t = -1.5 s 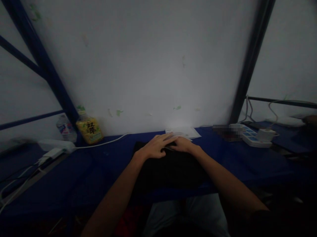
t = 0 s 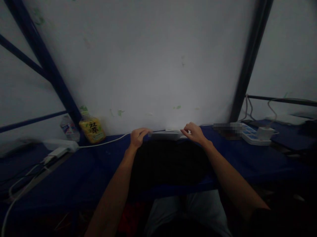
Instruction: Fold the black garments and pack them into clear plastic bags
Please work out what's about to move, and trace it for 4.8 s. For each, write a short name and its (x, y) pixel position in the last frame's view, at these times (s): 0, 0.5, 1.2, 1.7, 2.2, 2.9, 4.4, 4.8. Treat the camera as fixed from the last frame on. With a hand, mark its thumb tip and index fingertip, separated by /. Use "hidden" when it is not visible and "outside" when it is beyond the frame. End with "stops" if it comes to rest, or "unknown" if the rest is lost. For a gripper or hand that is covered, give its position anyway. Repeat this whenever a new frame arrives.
black garment: (166, 136) (168, 149) (168, 145) (149, 131) (142, 136) stops
black garment: hidden hidden hidden (160, 160) (160, 161) (160, 157) (169, 160) (157, 166)
clear plastic bag: (166, 135) (168, 148) (167, 145) (147, 131) (142, 136) stops
left hand: (150, 130)/(153, 132) (168, 144)/(165, 136) (165, 153)/(170, 145) (143, 136)/(148, 131) (152, 146)/(152, 145) (143, 139)/(142, 138) (187, 181)/(186, 167) (175, 181)/(179, 174)
right hand: (181, 130)/(183, 132) (167, 144)/(166, 136) (172, 136)/(169, 137) (171, 140)/(170, 139) (172, 147)/(167, 143) (175, 137)/(170, 136) (180, 145)/(182, 147) (165, 158)/(162, 159)

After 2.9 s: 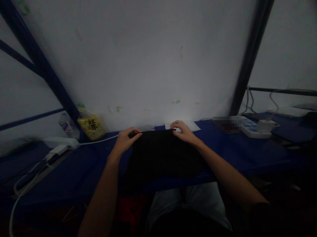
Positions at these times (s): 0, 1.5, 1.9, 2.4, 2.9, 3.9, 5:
black garment: (158, 151) (168, 154) (155, 160) (166, 160) (154, 165) (148, 165) (193, 110)
left hand: (141, 135)/(140, 133) (186, 174)/(185, 160) (174, 174)/(178, 167) (162, 166)/(168, 163) (149, 164)/(155, 163) (140, 166)/(146, 156) (173, 128)/(176, 127)
right hand: (173, 132)/(169, 131) (178, 139)/(180, 142) (164, 153)/(161, 154) (186, 153)/(173, 154) (151, 158)/(150, 159) (159, 161)/(149, 165) (195, 112)/(195, 111)

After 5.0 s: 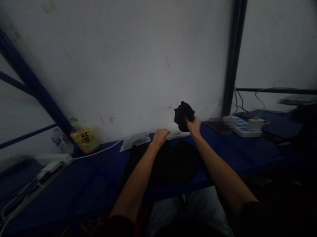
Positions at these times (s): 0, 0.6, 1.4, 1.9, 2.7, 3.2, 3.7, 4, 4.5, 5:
black garment: (184, 116) (162, 136) (163, 150) hidden hidden hidden hidden hidden (164, 142) (165, 149)
clear plastic bag: (176, 135) (163, 145) (153, 143) (163, 141) (164, 143) (161, 138) (160, 136) (160, 135) (162, 143) (165, 149)
left hand: (167, 134)/(170, 133) (164, 150)/(167, 146) (162, 152)/(169, 138) (165, 151)/(178, 143) (161, 146)/(169, 137) (159, 140)/(161, 138) (159, 140)/(160, 140) (158, 140)/(160, 139) (145, 135)/(151, 138) (168, 149)/(165, 139)
right hand: (186, 117)/(187, 117) (172, 137)/(166, 132) (171, 153)/(162, 149) unknown

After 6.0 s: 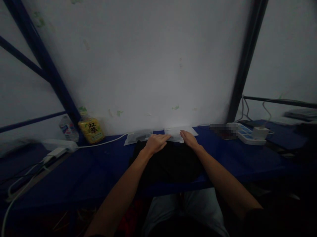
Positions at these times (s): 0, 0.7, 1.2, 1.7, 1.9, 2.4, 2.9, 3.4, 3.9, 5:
black garment: (172, 138) (143, 134) stops
black garment: hidden (159, 161) (155, 161) (155, 161) (154, 158) (154, 158) (156, 170) (165, 168) (163, 165) (156, 170)
clear plastic bag: (171, 138) (143, 134) stops
left hand: (165, 142)/(171, 137) (146, 139)/(146, 133) (143, 146)/(145, 144) (139, 145)/(140, 144) (137, 143)/(139, 141) (135, 141)/(137, 139) (128, 176)/(132, 174) (131, 174)/(133, 166) (130, 178)/(134, 169) (130, 175)/(135, 170)
right hand: (181, 133)/(180, 132) (177, 139)/(176, 135) (169, 145)/(167, 145) (168, 141)/(165, 142) (169, 137)/(166, 137) (171, 132)/(169, 133) (183, 169)/(180, 169) (199, 150)/(201, 152) (196, 144)/(198, 147) (184, 161)/(171, 166)

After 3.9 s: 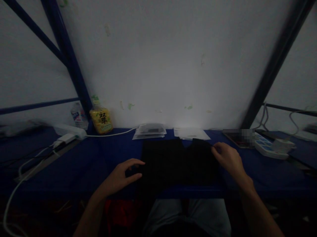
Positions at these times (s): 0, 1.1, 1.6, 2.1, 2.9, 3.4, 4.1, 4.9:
black garment: (173, 165) (165, 169) (152, 173) (152, 164) (177, 131) (200, 122) (198, 121) (183, 130)
clear plastic bag: hidden hidden hidden hidden hidden (190, 136) (191, 136) (179, 140)
left hand: (141, 174)/(144, 165) (141, 172)/(145, 166) (141, 172)/(144, 161) (138, 170)/(146, 168) (149, 154)/(154, 151) (181, 136)/(185, 136) (184, 135)/(186, 135) (184, 149)/(191, 146)
right hand: (212, 148)/(214, 152) (198, 164)/(184, 168) (152, 168)/(147, 172) (171, 163)/(155, 166) (185, 133)/(179, 129) (204, 123)/(204, 124) (203, 123)/(202, 123) (194, 135)/(188, 127)

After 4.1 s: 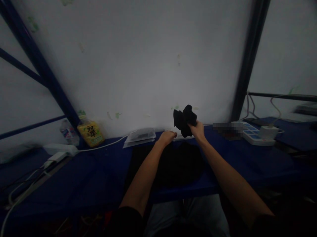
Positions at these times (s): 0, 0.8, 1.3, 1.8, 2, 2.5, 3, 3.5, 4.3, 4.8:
black garment: (184, 121) (170, 132) (166, 141) (171, 145) (172, 146) hidden hidden hidden hidden (168, 136)
clear plastic bag: (180, 136) (168, 143) (164, 142) (160, 141) (160, 141) (171, 141) (171, 141) (171, 142) (169, 135) (168, 136)
left hand: (174, 137)/(176, 137) (173, 151)/(180, 147) unknown
right hand: (188, 123)/(189, 123) (181, 136)/(175, 129) (180, 146)/(169, 141) (178, 154)/(171, 151) (177, 152)/(170, 146) (170, 147)/(167, 140) unknown

